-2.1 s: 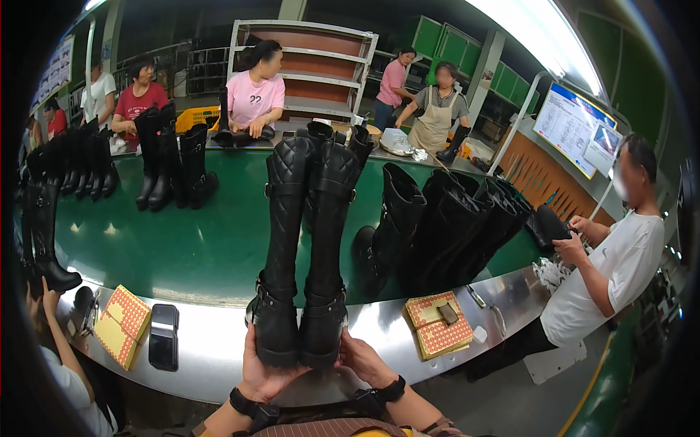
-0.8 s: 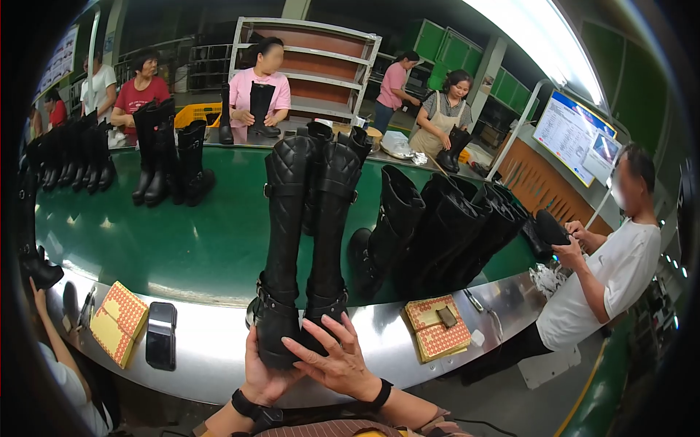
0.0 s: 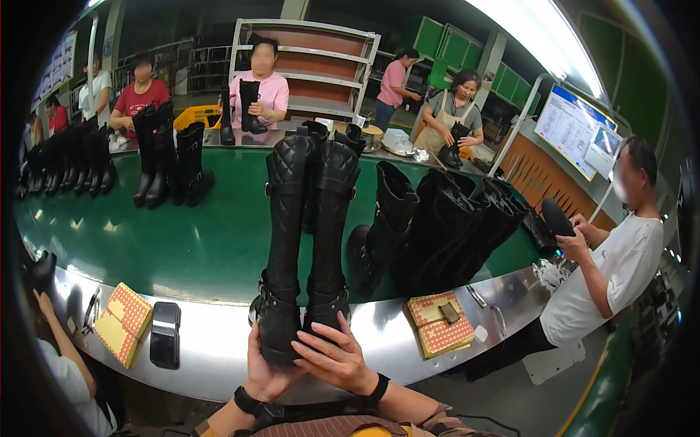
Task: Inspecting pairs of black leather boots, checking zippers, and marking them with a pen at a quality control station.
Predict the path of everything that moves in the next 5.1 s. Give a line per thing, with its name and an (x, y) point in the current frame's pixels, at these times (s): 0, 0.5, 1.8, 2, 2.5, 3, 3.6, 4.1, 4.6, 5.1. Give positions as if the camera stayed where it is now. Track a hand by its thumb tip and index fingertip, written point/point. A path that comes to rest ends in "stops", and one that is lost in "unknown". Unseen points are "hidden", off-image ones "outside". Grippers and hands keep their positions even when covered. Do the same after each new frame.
black quilted tall boot: (283, 251) (283, 250) (279, 254) (284, 254) (283, 254) (283, 254) (284, 255) (288, 264) (278, 266) (298, 269)
black quilted tall boot: (329, 251) (331, 253) (332, 255) (338, 256) (339, 256) (338, 256) (340, 258) (339, 273) (381, 308) (381, 308)
right hand: (300, 361)/(294, 345) (296, 363)/(291, 339) (298, 369)/(294, 350) (299, 370)/(299, 349) (295, 369)/(289, 346) (300, 370)/(295, 348) (303, 368)/(309, 348) (336, 361)/(358, 316) (381, 360)/(384, 339) (444, 310)/(457, 302)

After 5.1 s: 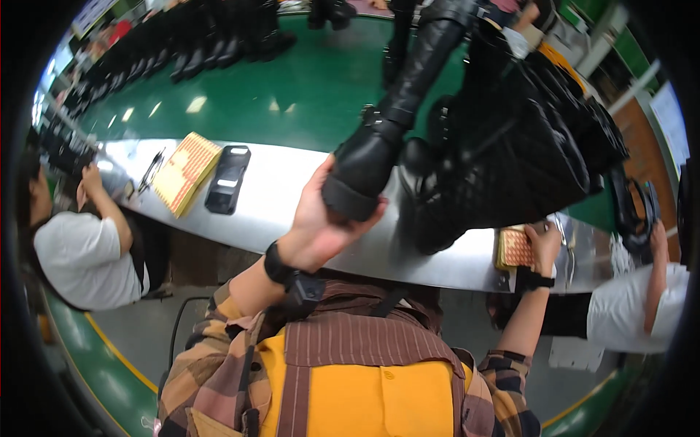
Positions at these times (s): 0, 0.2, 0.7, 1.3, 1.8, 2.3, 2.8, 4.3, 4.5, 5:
black quilted tall boot: (399, 109) (383, 102) (374, 118) (361, 122) (369, 122) (376, 119) (390, 112) (407, 129) (464, 109) (444, 146)
black quilted tall boot: (492, 180) (492, 180) (492, 180) (492, 180) (492, 180) (492, 180) (492, 180) (340, 133) (372, 130) (374, 160)
small brown eraser block: (538, 228) (569, 229) (369, 199) (388, 238) (385, 248) (452, 284) hidden (528, 236) stops
left hand: (328, 157)/(368, 165) (324, 160)/(365, 167) (316, 178)/(355, 181) (313, 181)/(351, 187) (316, 181)/(352, 186) (323, 175)/(360, 183) (336, 184)/(365, 182) (317, 142)/(321, 118) (343, 115)/(359, 92) (340, 175)/(316, 135)
right hand: (528, 228)/(542, 225) (565, 223)/(569, 224) (361, 197)/(379, 205) (378, 227)/(400, 242) (370, 231)/(396, 246) (449, 269)/(460, 274) (517, 235)/(537, 222) (429, 242)/(464, 197) (441, 242)/(469, 183) (403, 233)/(425, 190)

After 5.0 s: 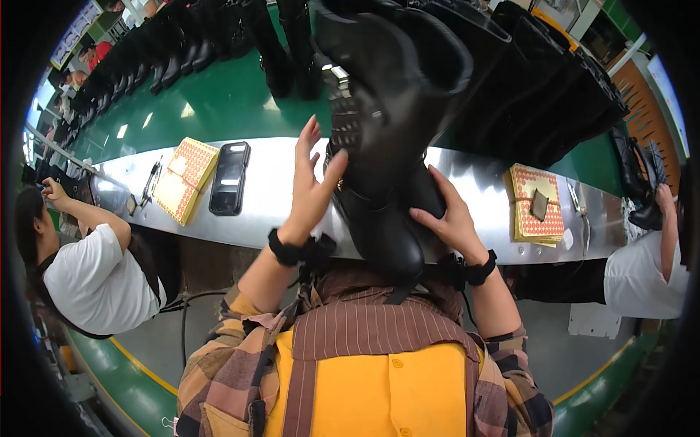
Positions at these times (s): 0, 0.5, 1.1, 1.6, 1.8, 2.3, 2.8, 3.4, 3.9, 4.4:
black quilted tall boot: (448, 120) (438, 133) (453, 56) (527, 77) (542, 198) (619, 248) hidden (448, 6) outside outside
black quilted tall boot: (377, 142) (351, 142) (395, 124) (420, 68) (560, 59) (621, 118) hidden (423, 8) outside outside
left hand: (344, 162)/(313, 123) (372, 217)/(326, 153) (398, 223)/(347, 164) (346, 189)/(324, 150) (322, 152)/(315, 130) (329, 139)/(333, 135) (327, 146)/(330, 145) (332, 160)/(335, 160) (333, 156)/(337, 157) (330, 149)/(331, 150)
right hand: (415, 213)/(433, 167) (451, 235)/(461, 198) (456, 197)/(496, 110) (527, 34)/(551, 59) unknown

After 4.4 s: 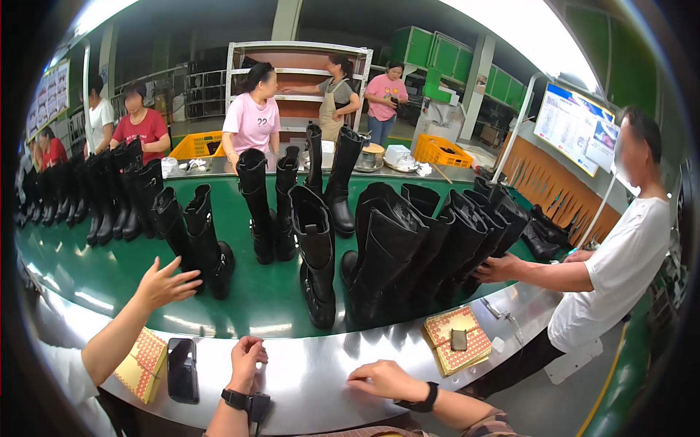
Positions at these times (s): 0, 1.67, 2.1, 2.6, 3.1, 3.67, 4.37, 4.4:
black buckled tall boot: (315, 257) (315, 257) (315, 257) (315, 257) (315, 257) (299, 252) (341, 231) (341, 231)
left hand: (259, 342)/(260, 342) (253, 340)/(254, 338) (248, 338)/(249, 336) (246, 338)/(247, 337) (256, 337)/(255, 337) (318, 308)/(292, 282) (352, 291)/(322, 261) (352, 291)/(322, 262)
right hand: (348, 383)/(349, 379) (314, 341)/(304, 343) (329, 335)/(319, 339) (326, 339)/(318, 343) (327, 340)/(320, 343) (333, 340)/(324, 344) (345, 330)/(339, 325) (345, 331)/(338, 326)

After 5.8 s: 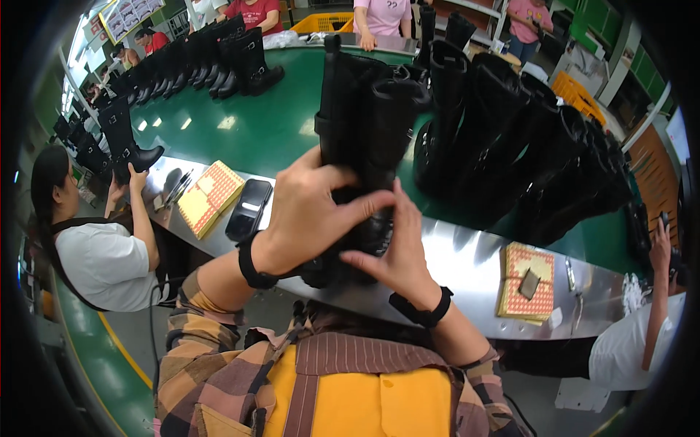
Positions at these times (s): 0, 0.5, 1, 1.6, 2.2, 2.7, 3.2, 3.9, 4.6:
black quilted zippered boot: (339, 147) (292, 206) (328, 191) (336, 215) (346, 220) (330, 215) (330, 223) (356, 242) (347, 233)
black quilted zippered boot: (385, 158) (489, 221) (517, 246) (486, 263) (486, 263) (503, 274) (490, 252) (483, 262) (483, 262)
thin curved metal tool: (577, 311) (577, 311) (577, 311) (577, 311) (577, 311) (577, 311) (577, 311) (589, 281) (614, 267)
left hand: (377, 193)/(357, 175) (307, 228)/(235, 237) (348, 246)/(294, 207) (368, 256)/(380, 238) (369, 259)/(387, 245) (370, 269)/(380, 242) (363, 259)/(370, 241) (368, 270)/(375, 260) (377, 275)/(380, 258)
right hand: (354, 254)/(402, 185) (483, 253)/(483, 242) (458, 290)/(474, 277) (459, 289)/(451, 271) (460, 296)/(442, 273) (444, 299)/(451, 278) (459, 285)/(447, 279) (582, 283)/(578, 286) (613, 282)/(616, 277)

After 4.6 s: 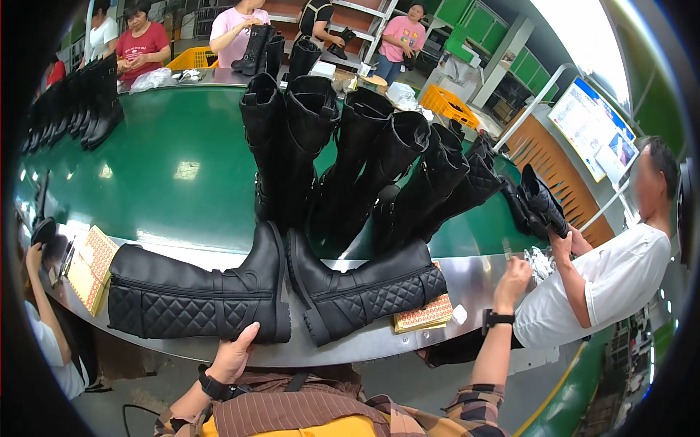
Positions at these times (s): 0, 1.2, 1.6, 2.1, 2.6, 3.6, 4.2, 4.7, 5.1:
metal thread snips: (486, 268) (344, 298) (344, 298) (348, 297) (344, 297) (355, 281) (339, 289) (475, 263) hidden
left hand: (254, 327)/(253, 309) (262, 329)/(262, 313) (261, 327)/(263, 315) (261, 327)/(264, 316) (260, 328)/(263, 316) (262, 330)/(262, 314) (263, 329)/(267, 318) (256, 328)/(252, 312) (261, 326)/(260, 313)
right hand: (510, 265)/(511, 260) (340, 305)/(358, 306) (341, 304)/(359, 303) (344, 302)/(361, 303) (343, 300)/(361, 299) (349, 286)/(365, 289) (336, 294)/(352, 294) (476, 268)/(480, 262) (436, 259)/(440, 269)

